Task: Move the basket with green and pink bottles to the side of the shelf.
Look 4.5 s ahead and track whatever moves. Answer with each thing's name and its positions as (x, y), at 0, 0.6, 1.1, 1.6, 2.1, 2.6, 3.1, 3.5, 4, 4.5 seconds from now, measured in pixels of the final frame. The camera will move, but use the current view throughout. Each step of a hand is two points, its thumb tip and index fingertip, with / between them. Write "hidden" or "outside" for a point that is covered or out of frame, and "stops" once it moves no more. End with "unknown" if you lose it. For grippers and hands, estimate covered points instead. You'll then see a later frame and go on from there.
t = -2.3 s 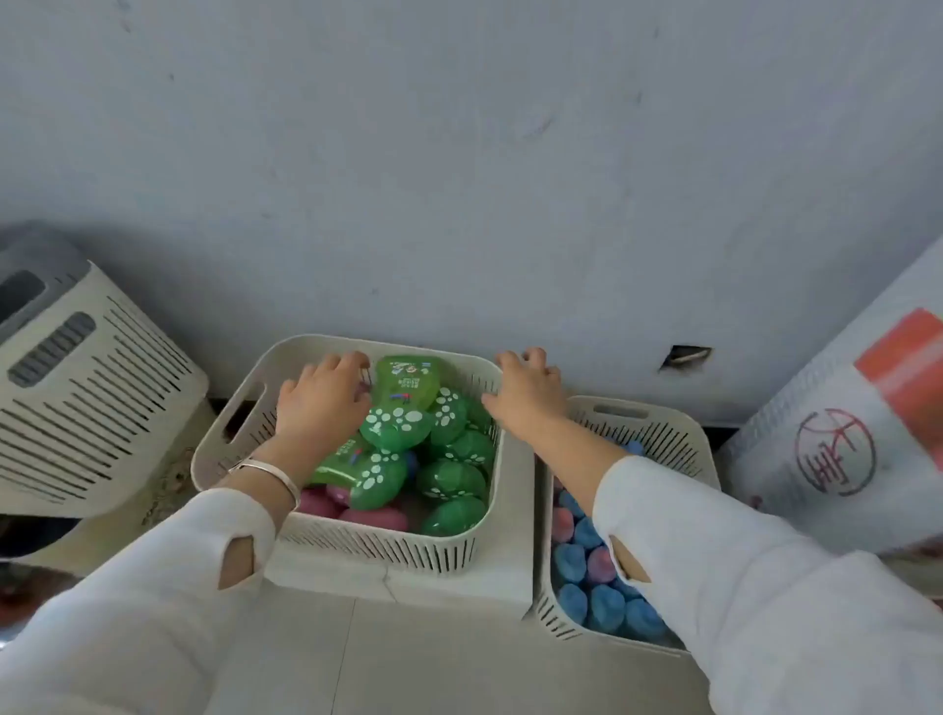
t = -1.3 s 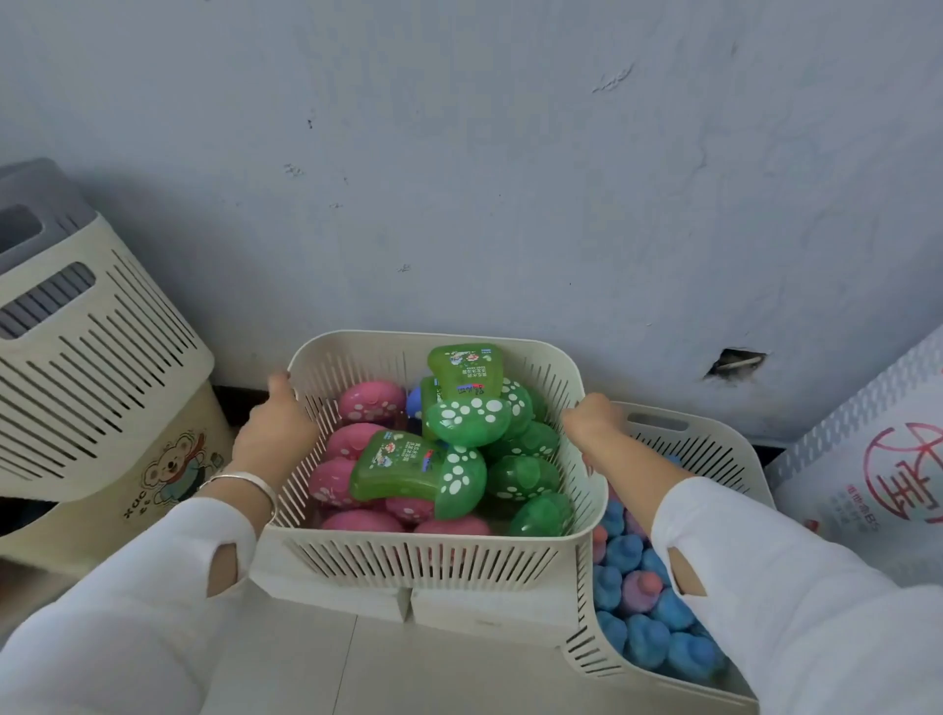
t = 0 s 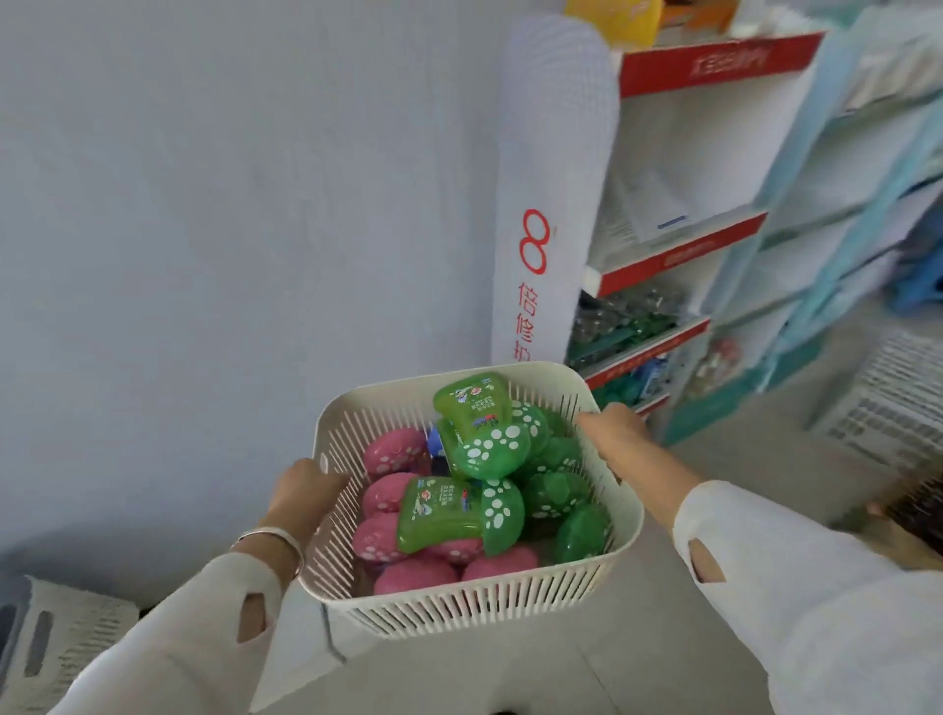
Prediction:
cream basket of green and pink bottles: (469, 501) (935, 531) outside outside outside outside stops
left hand: (346, 473)/(324, 488) (765, 420)/(740, 443) (885, 368)/(840, 379) (890, 317)/(855, 323) (906, 321)/(888, 327) (897, 324)/(879, 327) (902, 319)/(883, 316) (900, 322)/(879, 308) outside/(939, 301) (924, 268)/(916, 269)
right hand: (579, 411)/(594, 425) outside outside outside outside outside outside outside outside outside

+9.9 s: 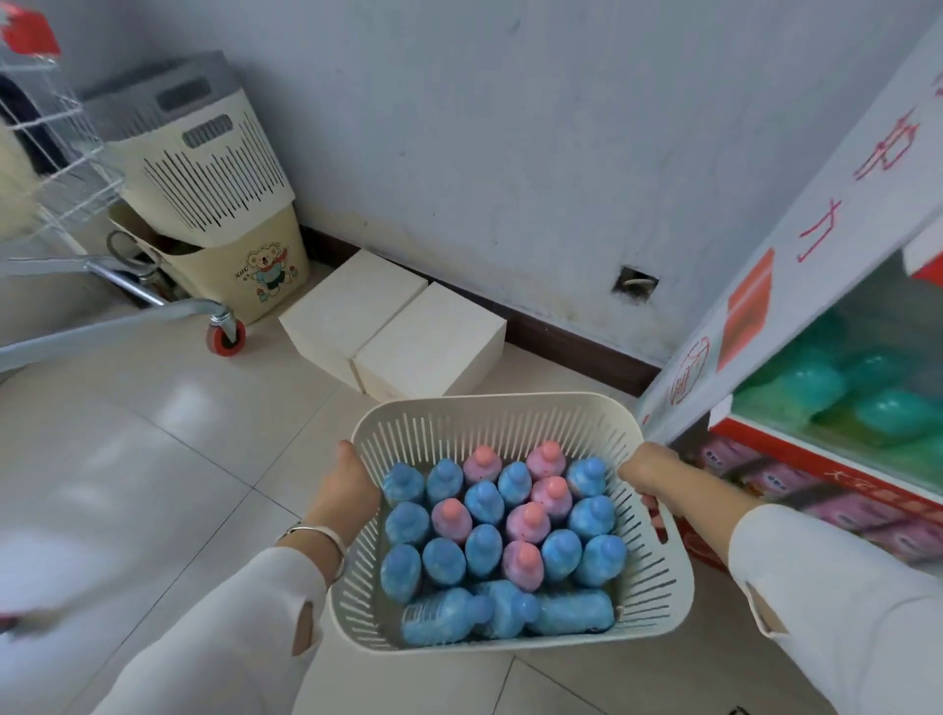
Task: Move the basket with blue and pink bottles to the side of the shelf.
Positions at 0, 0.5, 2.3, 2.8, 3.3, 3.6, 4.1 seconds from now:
cream basket of blue and pink bottles: (508, 523) (633, 543) outside outside outside stops
left hand: (374, 474)/(360, 461) (340, 312)/(324, 279) outside (884, 683)/(850, 646) outside outside unknown
right hand: (629, 473)/(631, 484) outside outside outside outside outside unknown

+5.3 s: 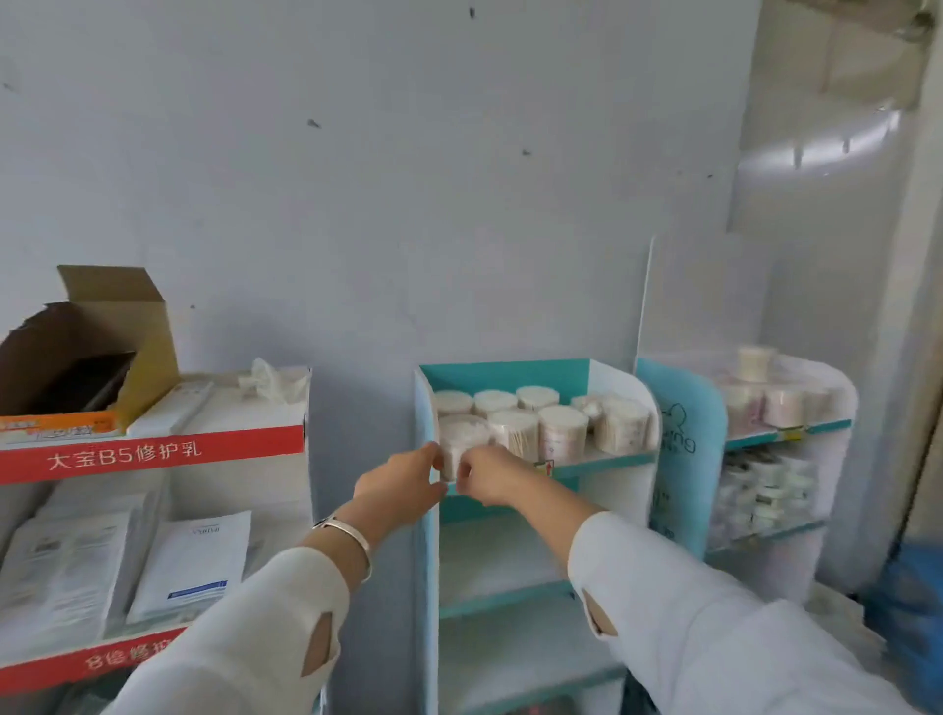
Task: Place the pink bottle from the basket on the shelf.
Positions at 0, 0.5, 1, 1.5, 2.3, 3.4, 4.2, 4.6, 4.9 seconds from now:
left hand: (444, 477)/(439, 464) (434, 459)/(428, 447) (425, 483)/(419, 470) (400, 532)/(392, 522) outside outside outside outside outside
right hand: (461, 480)/(463, 486) (455, 457)/(455, 464) (449, 481)/(446, 481) (412, 528)/(404, 524) outside outside outside outside outside

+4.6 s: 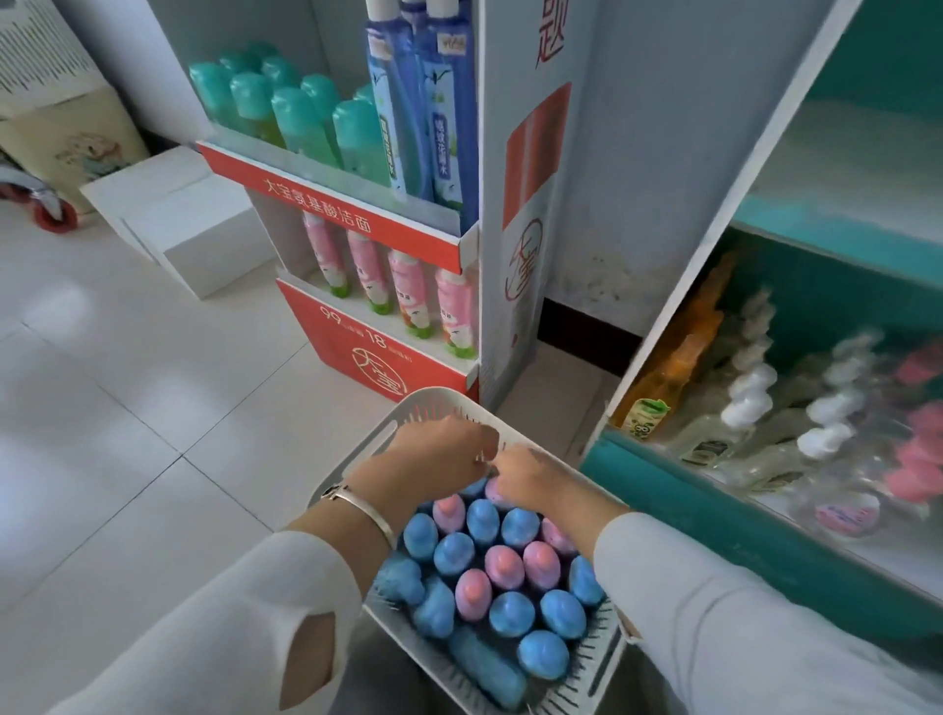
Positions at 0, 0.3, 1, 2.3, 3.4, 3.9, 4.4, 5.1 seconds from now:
pink lotion bottle: (497, 491) (500, 486) (508, 470) outside (910, 27) (915, 18) stops
left hand: (489, 452)/(494, 450) (458, 453)/(466, 444) (497, 488)/(498, 437) outside outside (657, 374)/(661, 355) (444, 460)/(452, 465) (406, 482)/(414, 479)
right hand: (499, 480)/(495, 472) (497, 479)/(492, 477) (509, 447)/(505, 437) outside outside (744, 345)/(719, 331) (489, 468)/(476, 461) (446, 489)/(445, 484)

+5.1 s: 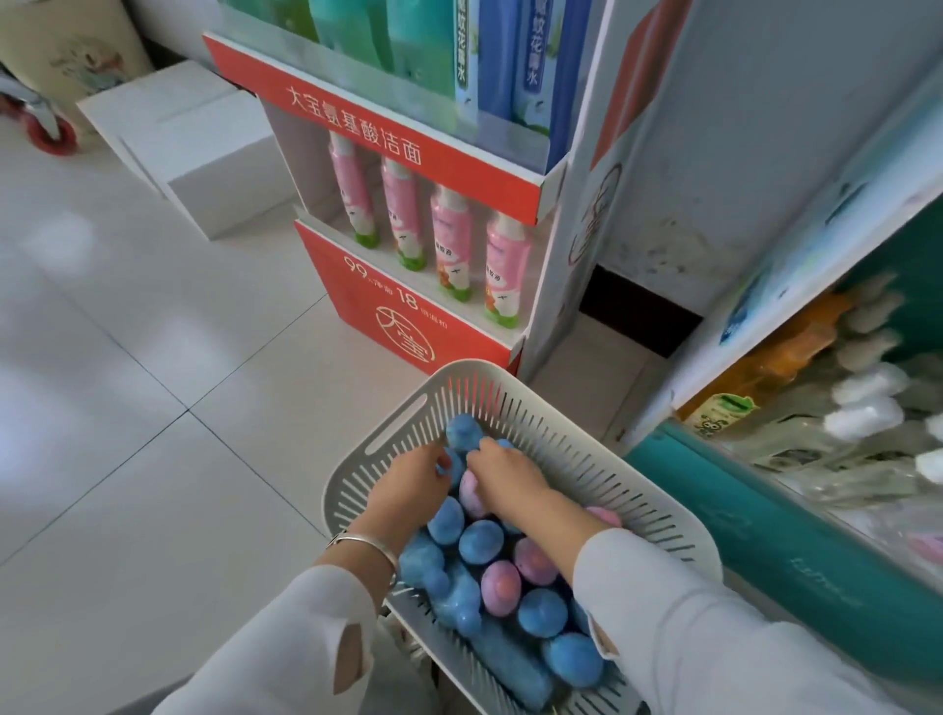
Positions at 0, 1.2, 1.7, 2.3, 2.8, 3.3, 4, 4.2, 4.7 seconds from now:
pink lotion bottle: (473, 492) outside outside outside outside stops
left hand: (436, 466)/(445, 461) outside outside outside outside (722, 511)/(708, 495) (564, 449)/(560, 446) (556, 463)/(556, 456) (596, 533)/(596, 474)
right hand: (478, 475)/(476, 467) outside outside outside outside (809, 544)/(778, 521) (597, 528)/(599, 533) (602, 512)/(597, 516) (629, 491)/(629, 472)

